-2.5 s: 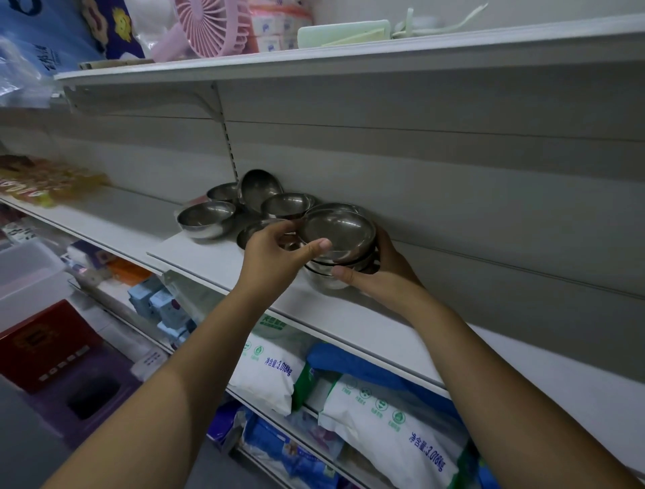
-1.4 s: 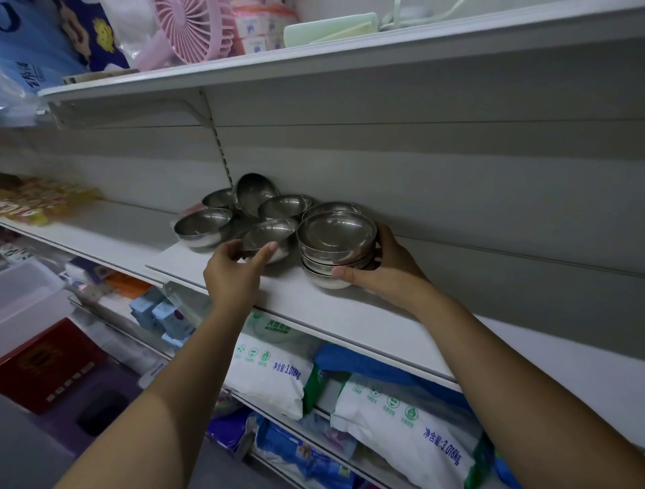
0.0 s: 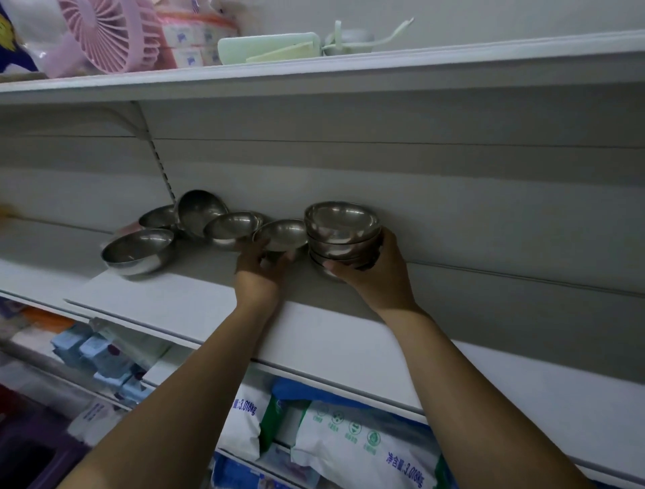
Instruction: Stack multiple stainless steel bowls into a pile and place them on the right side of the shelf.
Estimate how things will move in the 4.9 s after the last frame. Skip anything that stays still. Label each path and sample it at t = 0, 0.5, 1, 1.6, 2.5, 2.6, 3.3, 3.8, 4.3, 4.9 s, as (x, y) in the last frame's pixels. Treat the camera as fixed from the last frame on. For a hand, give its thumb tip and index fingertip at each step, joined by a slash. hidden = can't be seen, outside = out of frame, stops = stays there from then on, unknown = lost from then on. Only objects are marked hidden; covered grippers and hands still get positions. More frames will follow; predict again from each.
stack of small steel bowls: (343, 240) (341, 238) (333, 243) (324, 260) (318, 259) (319, 259) (316, 300) (484, 407) hidden hidden
small steel bowl: (282, 238) (279, 241) (261, 182) (318, 220) (314, 220) (314, 220) (305, 245) (510, 326) hidden hidden
left hand: (288, 252)/(266, 237) (283, 252)/(268, 243) (263, 210)/(244, 198) (298, 234)/(283, 215) (299, 235)/(270, 206) (302, 235)/(275, 210) (292, 283)/(270, 242) (457, 382)/(402, 276) unknown
right hand: (329, 267)/(365, 227) (327, 266)/(366, 224) (323, 271)/(357, 228) (313, 276)/(342, 229) (326, 250)/(345, 220) (316, 273)/(338, 227) (317, 335)/(331, 265) (483, 462)/(487, 335) unknown

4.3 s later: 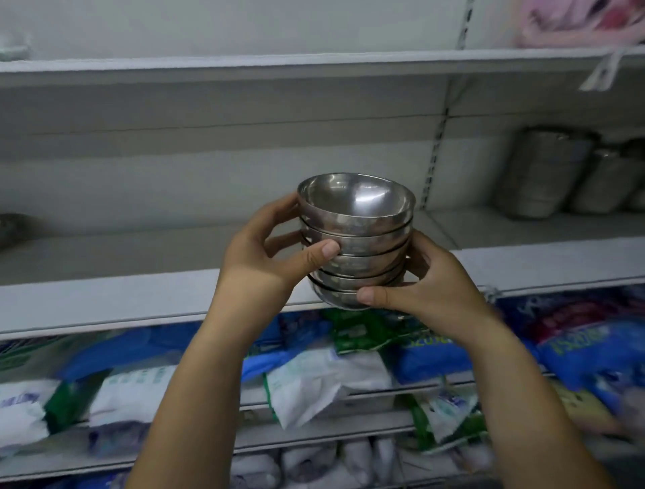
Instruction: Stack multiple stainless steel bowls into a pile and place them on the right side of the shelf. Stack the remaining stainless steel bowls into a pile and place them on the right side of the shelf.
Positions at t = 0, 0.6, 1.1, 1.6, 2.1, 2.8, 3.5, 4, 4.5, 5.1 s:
stack of small steel bowls: (356, 264) outside outside outside outside outside outside outside stops
small steel bowl: (356, 204) outside outside outside outside outside outside stops
left hand: (338, 247)/(304, 195) outside outside outside outside outside outside outside outside outside
right hand: (359, 296)/(375, 233) outside outside outside outside outside outside outside outside outside

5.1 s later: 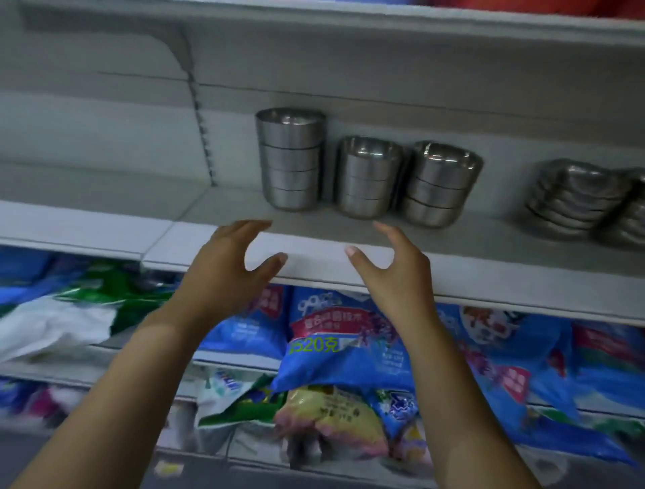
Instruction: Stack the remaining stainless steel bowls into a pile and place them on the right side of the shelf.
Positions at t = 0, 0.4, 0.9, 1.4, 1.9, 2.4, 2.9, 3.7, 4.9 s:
left hand: (284, 257)/(268, 227) (22, 265)/outside outside outside outside outside outside outside outside
right hand: (348, 245)/(372, 222) (106, 244)/(124, 212) outside outside outside outside outside outside outside

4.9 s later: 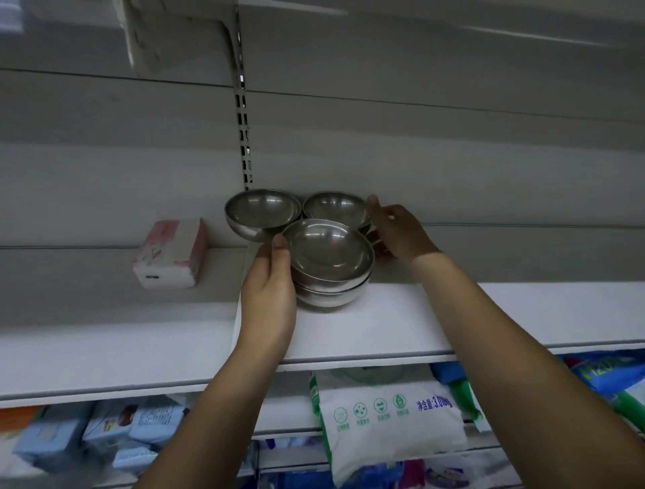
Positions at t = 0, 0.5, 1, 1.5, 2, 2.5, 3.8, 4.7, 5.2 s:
small steel bowl: (328, 288) (327, 293) (328, 296) (333, 295) (330, 293) (325, 293) (329, 292) (325, 298) (343, 303)
small steel bowl: (326, 257) (324, 259) (326, 280) (331, 281) (328, 279) (323, 279) (327, 279) (325, 283) (344, 287)
small steel bowl: (337, 212) (349, 200) (327, 241) (330, 240) (331, 239) (328, 238) (331, 262) (326, 264) (351, 268)
small steel bowl: (263, 214) (263, 214) (263, 214) (263, 214) (263, 210) (238, 209) (326, 225) (329, 226) (350, 228)
left hand: (279, 235)/(298, 242) (276, 245)/(296, 241) (278, 236)/(295, 232) (288, 232)/(313, 235) (231, 203)/(245, 227) (222, 218)/(222, 220) (328, 239)/(288, 208) (322, 242)/(300, 212) (363, 241)/(323, 216)
right hand: (369, 192)/(369, 221) (383, 199)/(379, 197) (365, 213)/(356, 206) (353, 211)/(341, 209) (356, 219)/(354, 184) (357, 218)/(359, 182) (390, 220)/(357, 211) (324, 284)/(347, 236) (351, 302)/(370, 253)

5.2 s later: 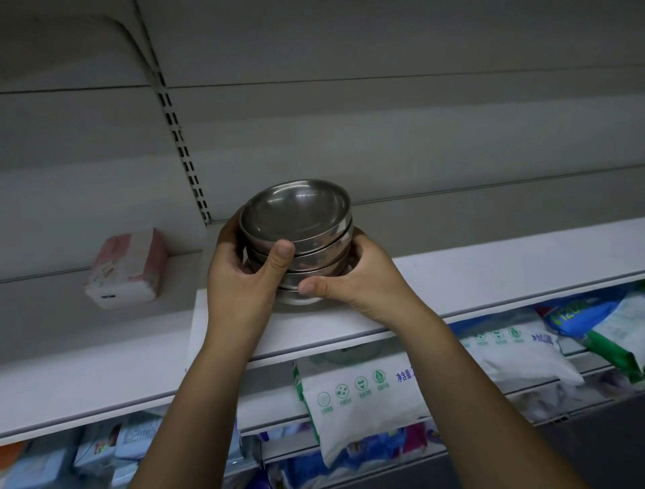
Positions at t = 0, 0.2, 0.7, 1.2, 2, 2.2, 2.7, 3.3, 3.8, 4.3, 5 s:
small steel bowl: (300, 294) (367, 296) outside outside outside outside outside outside outside outside outside
small steel bowl: (299, 278) (367, 278) outside outside outside outside outside outside outside outside outside
small steel bowl: (298, 259) (368, 260) outside outside outside outside outside outside outside outside outside
small steel bowl: (296, 218) (368, 215) outside outside outside outside outside outside outside outside outside
left hand: (291, 233)/(262, 210) (377, 239)/(327, 201) outside outside outside outside outside outside outside outside outside
right hand: (301, 293)/(319, 240) (370, 292)/(381, 229) outside outside outside outside outside outside outside outside outside

